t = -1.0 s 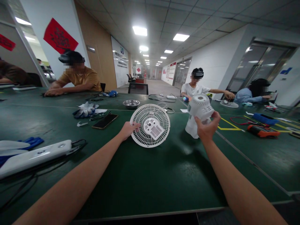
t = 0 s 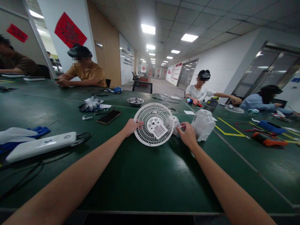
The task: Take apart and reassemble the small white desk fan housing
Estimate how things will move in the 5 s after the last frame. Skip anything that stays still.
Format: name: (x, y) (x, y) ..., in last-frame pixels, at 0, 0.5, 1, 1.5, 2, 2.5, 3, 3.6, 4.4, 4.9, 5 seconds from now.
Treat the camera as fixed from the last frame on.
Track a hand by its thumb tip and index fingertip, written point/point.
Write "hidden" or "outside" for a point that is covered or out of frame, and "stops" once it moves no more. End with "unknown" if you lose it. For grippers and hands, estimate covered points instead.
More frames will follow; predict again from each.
round white fan grille with motor: (154, 124) (156, 125) (159, 123) (153, 135) (152, 138) stops
small white vented motor cover: (176, 125) (173, 123) (173, 123) (173, 123) (169, 123) (172, 123) (172, 122) (167, 118) (157, 125) stops
left hand: (146, 123)/(144, 123) (146, 122)/(145, 123) (136, 112)/(144, 123) (141, 117)/(144, 125) (144, 121)/(143, 127) stops
right hand: (176, 127)/(180, 126) (168, 126)/(162, 129) (171, 125)/(172, 124) unknown

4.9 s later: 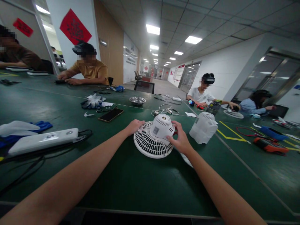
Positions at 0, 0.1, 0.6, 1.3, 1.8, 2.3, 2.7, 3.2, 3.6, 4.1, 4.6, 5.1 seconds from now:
left hand: (147, 121)/(143, 128) (146, 121)/(143, 129) (151, 125)/(154, 123) (158, 135)/(157, 125) stops

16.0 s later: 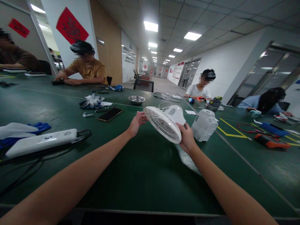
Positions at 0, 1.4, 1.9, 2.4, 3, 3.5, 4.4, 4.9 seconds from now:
round white fan grille with motor: (162, 124) (155, 127) stops
small white vented motor cover: (175, 115) (182, 126) (182, 126) (195, 121) (212, 114) stops
large white plastic housing: (205, 125) (204, 124) (209, 113) (194, 117) (204, 124) stops
left hand: (140, 111)/(148, 114) (148, 119)/(146, 121) stops
right hand: (176, 123)/(176, 120) (200, 124)/(215, 120) (201, 117)/(215, 118) (191, 119)/(203, 117) (206, 120)/(218, 118) unknown

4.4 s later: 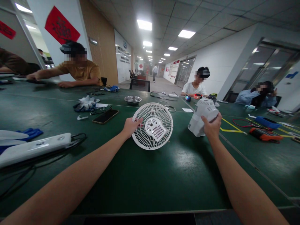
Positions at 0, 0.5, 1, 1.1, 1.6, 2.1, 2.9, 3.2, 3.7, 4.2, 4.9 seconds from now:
round white fan grille with motor: (152, 126) (152, 126) (153, 127) (153, 126) (153, 127) (153, 127) (153, 127) (154, 127) (155, 131) (153, 139) (152, 138)
small white vented motor cover: (208, 110) (208, 110) (208, 110) (208, 110) (210, 106) (177, 120) (175, 120) (175, 120) (175, 120) (171, 120) (173, 117)
left hand: (143, 119)/(142, 120) (143, 119)/(142, 120) (143, 118)/(142, 121) (143, 118)/(142, 121) (144, 118)/(143, 120) (143, 118)/(142, 121) (144, 118)/(142, 121) (142, 115)/(142, 120) (133, 111)/(140, 122) (144, 121)/(142, 122) (144, 121)/(143, 122)

